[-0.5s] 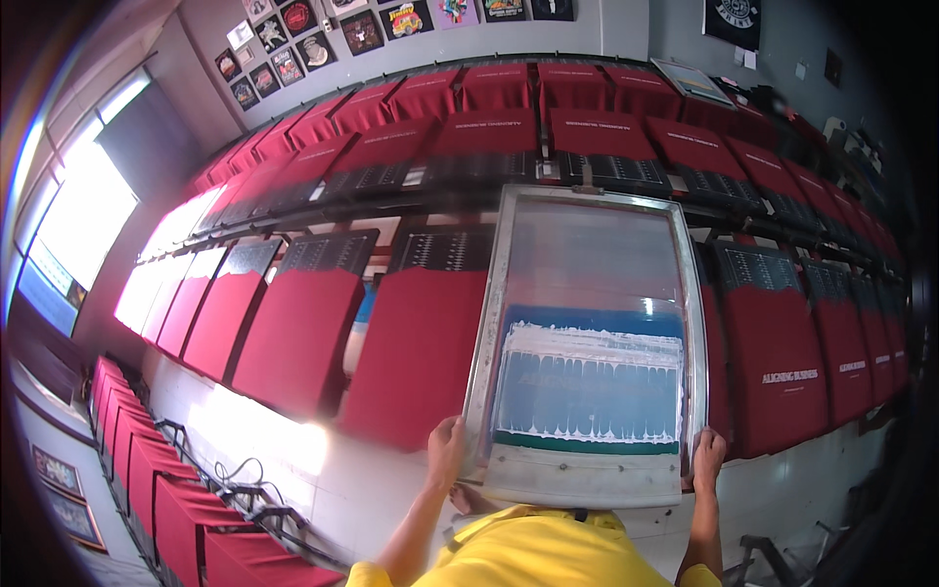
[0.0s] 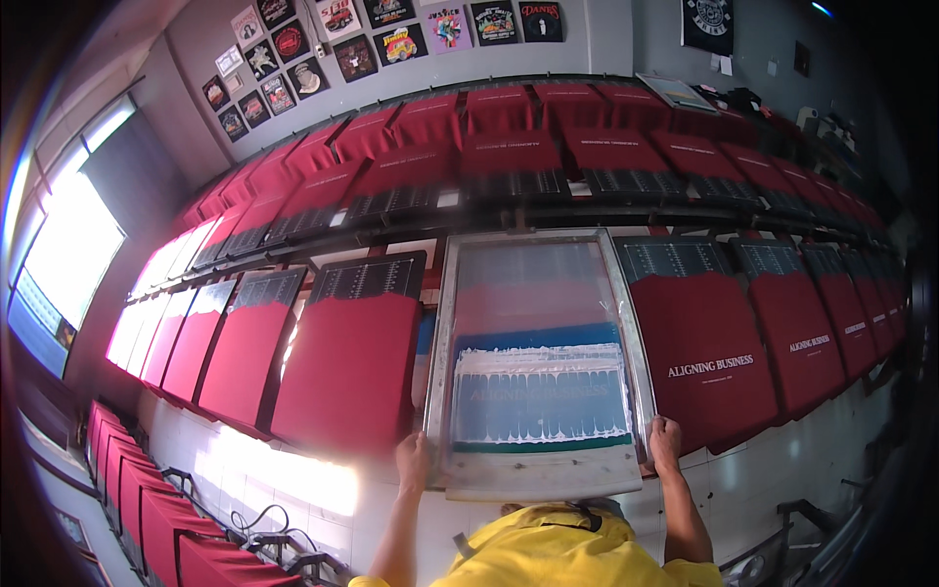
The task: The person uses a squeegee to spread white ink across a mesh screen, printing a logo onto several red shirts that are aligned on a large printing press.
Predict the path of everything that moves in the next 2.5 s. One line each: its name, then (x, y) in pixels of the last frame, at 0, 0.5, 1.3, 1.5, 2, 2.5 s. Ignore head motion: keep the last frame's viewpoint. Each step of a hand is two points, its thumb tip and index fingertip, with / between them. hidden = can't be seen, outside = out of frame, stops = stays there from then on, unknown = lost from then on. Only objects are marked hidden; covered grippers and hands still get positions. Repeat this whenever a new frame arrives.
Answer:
squeegee with green blade: (543, 470) (543, 470) (543, 470) (543, 470) (537, 463) (537, 381)
left hand: (421, 434)/(427, 442) (425, 433)/(432, 441) (424, 449)/(417, 433) (483, 511)/(491, 509) (529, 494)/(544, 504) (530, 498)/(537, 511)
right hand: (657, 416)/(654, 426) (661, 413)/(657, 422) (640, 429)/(648, 417) (562, 492)/(558, 463) (568, 469)/(559, 452) (558, 389)/(552, 380)

